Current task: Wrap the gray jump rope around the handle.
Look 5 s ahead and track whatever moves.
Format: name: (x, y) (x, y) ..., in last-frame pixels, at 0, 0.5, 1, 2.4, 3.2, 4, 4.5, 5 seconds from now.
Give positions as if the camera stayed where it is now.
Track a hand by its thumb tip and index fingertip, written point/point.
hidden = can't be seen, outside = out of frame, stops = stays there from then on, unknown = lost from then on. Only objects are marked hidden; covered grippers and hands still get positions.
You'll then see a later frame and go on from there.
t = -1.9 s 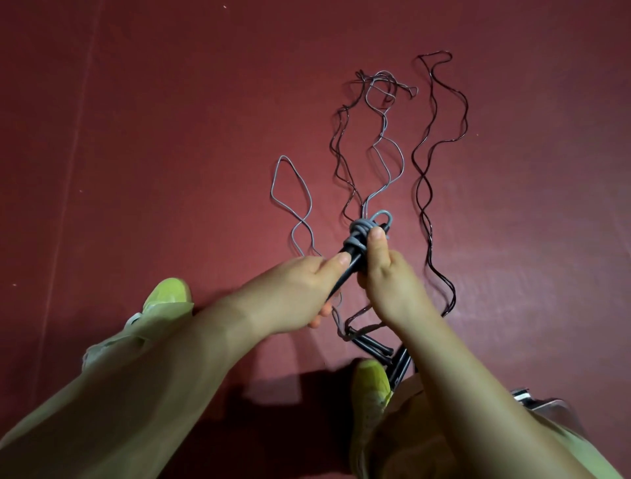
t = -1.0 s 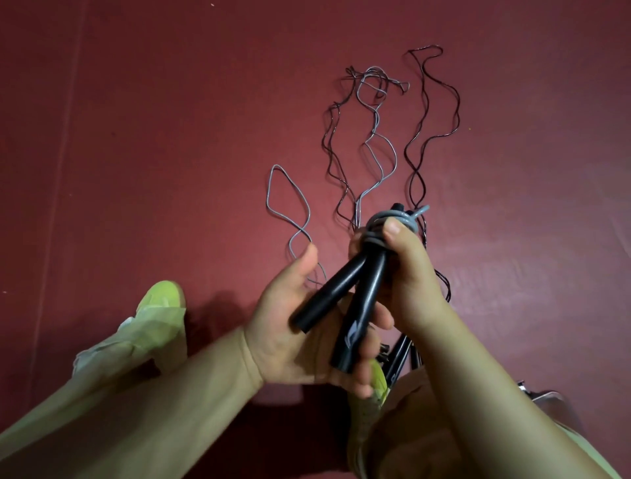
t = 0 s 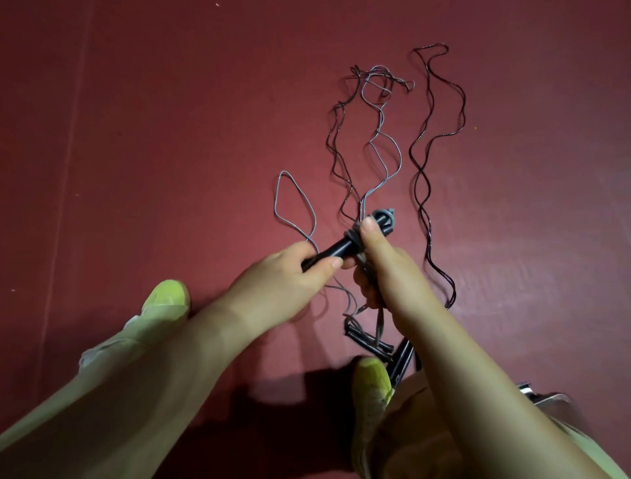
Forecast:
gray jump rope with black handles: (347, 245) (380, 245) (354, 240) (369, 254) (354, 255) (382, 256) (360, 249) (348, 247)
left hand: (335, 251)/(308, 271) (350, 246)/(399, 327) (333, 236)/(356, 304) (347, 245)/(394, 316) (335, 237)/(324, 292) (332, 245)/(408, 327) (337, 246)/(362, 304) (322, 241)/(365, 291)
right hand: (361, 217)/(339, 266) (389, 229)/(365, 247) (377, 215)/(365, 277) (370, 224)/(360, 255) (378, 214)/(367, 275) (378, 229)/(347, 268) (371, 220)/(350, 277) (363, 219)/(353, 278)

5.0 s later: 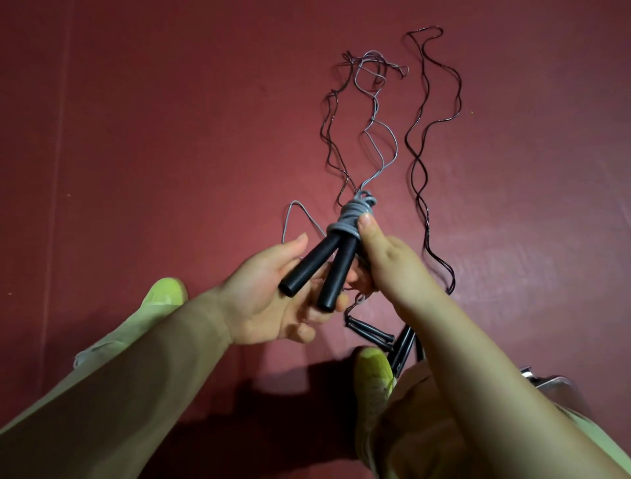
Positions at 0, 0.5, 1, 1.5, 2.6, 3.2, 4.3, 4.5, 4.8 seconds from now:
gray jump rope with black handles: (342, 239) (343, 239) (345, 245) (346, 246) (339, 250) (360, 249) (340, 235) (342, 231) (339, 235)
left hand: (315, 234)/(360, 283) (320, 242)/(352, 295) (344, 272)/(328, 265) (324, 250)/(350, 299) (336, 266)/(298, 287) (363, 305)/(377, 337) (325, 246)/(303, 276) (332, 236)/(315, 267) (331, 251)/(301, 241)
right hand: (357, 209)/(349, 270) (355, 215)/(361, 265) (354, 218)/(337, 261) (355, 214)/(347, 266) (346, 223)/(351, 283) (365, 238)/(351, 251) (348, 222)/(337, 275) (349, 217)/(350, 273) (352, 227)/(343, 282)

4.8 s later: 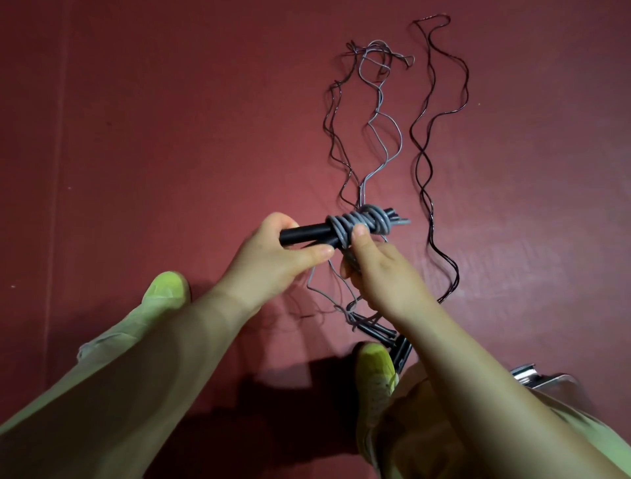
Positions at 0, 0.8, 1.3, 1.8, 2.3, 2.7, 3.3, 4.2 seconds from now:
gray jump rope with black handles: (341, 229) (343, 233) (337, 233) (333, 245) (342, 235) (340, 243) (383, 222) (344, 235)
left hand: (333, 245)/(302, 235) (334, 258)/(300, 227) (316, 222)/(351, 298) (326, 238)/(322, 296) (334, 247)/(304, 278) (348, 284)/(304, 280) (322, 222)/(393, 290) (329, 226)/(332, 288)
right hand: (355, 221)/(345, 278) (348, 213)/(341, 267) (349, 222)/(349, 269) (340, 232)/(342, 290) (354, 219)/(340, 277) (335, 232)/(335, 278) (398, 208)/(355, 231) (353, 216)/(340, 279)

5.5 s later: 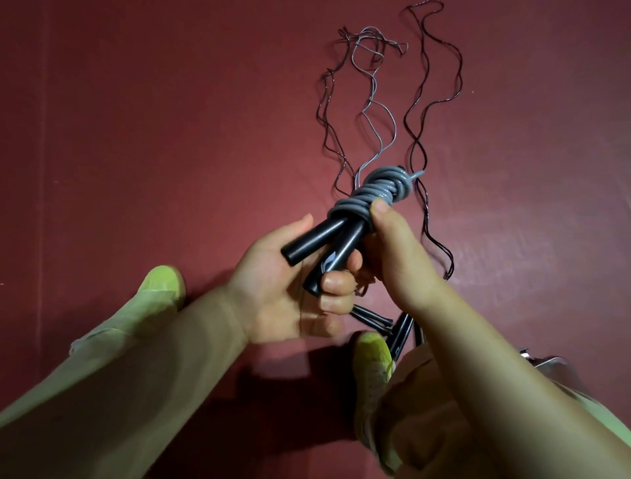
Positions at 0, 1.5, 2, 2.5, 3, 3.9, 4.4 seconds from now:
gray jump rope with black handles: (351, 214) (367, 226) (402, 325) hidden hidden hidden hidden
left hand: (321, 209)/(358, 262) (347, 280)/(361, 307) (355, 326)/(450, 473) unknown
right hand: (361, 202)/(346, 252) (363, 227)/(349, 247) (408, 296)/(369, 354) unknown

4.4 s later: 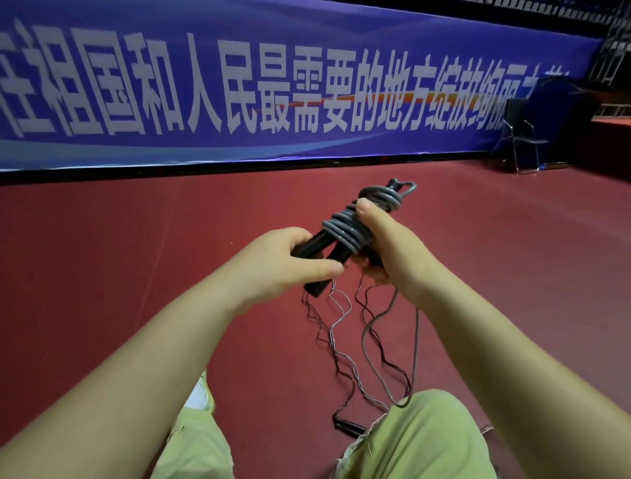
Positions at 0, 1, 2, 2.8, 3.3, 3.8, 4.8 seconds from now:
gray jump rope with black handles: (349, 230) (320, 282) (325, 311) (307, 311) (318, 325) (310, 318) (303, 348)
left hand: (348, 270)/(322, 260) (304, 270)/(317, 320) (308, 306)/(363, 358) (310, 321)/(308, 355) (306, 328)/(305, 340) (294, 326)/(290, 331) (288, 309)/(324, 399)
right hand: (350, 202)/(352, 245) (330, 255)/(341, 310) (332, 293)/(328, 311) (317, 302)/(337, 344) (319, 311)/(334, 337) (323, 303)/(320, 351) (317, 327)/(326, 357)

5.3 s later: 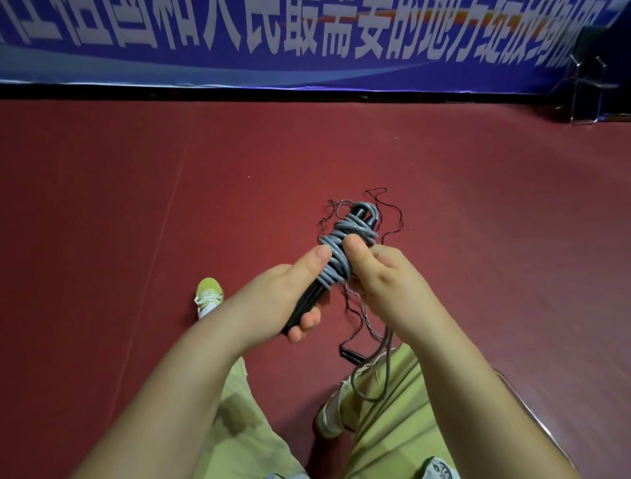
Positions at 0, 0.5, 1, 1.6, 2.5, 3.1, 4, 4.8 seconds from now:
gray jump rope with black handles: (335, 261) (325, 271) (329, 277) (319, 281) (321, 283) (316, 283) (322, 312) (298, 277)
left hand: (339, 245)/(329, 303) (339, 285)/(303, 290) (326, 270)/(319, 299) (305, 260)/(322, 326) (331, 292)/(303, 302) (328, 299)/(304, 268) (329, 275)/(362, 320) (290, 237)/(319, 295)
right hand: (340, 231)/(364, 278) (340, 251)/(345, 301) (343, 260)/(354, 290) (340, 261)/(341, 300) (333, 264)/(340, 311) (333, 260)/(320, 299) (350, 287)/(345, 296) (375, 278)/(379, 279)

